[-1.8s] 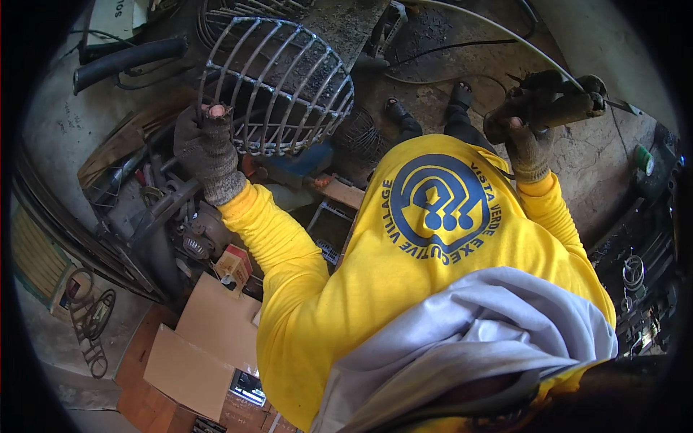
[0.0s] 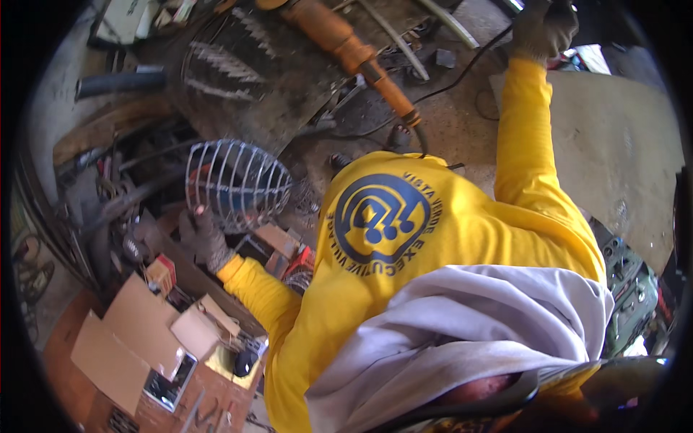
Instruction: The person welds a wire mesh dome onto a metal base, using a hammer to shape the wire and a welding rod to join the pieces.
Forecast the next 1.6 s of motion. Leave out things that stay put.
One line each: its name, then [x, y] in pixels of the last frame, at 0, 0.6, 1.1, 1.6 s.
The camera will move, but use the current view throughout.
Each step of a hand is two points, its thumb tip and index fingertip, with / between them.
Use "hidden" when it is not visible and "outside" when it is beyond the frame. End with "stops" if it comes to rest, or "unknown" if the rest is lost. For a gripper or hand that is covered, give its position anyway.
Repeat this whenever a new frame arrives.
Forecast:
wire mesh dome: [236, 186] [263, 170] [300, 150] [312, 139]
metal chipping hammer: hidden hidden [434, 19] [349, 102]
left hand: [200, 201]/[194, 208] [233, 185]/[230, 187] [260, 162]/[258, 159] [272, 149]/[273, 149]
right hand: outside [392, 16]/[398, 7] [425, 63]/[420, 55] [373, 137]/[372, 122]

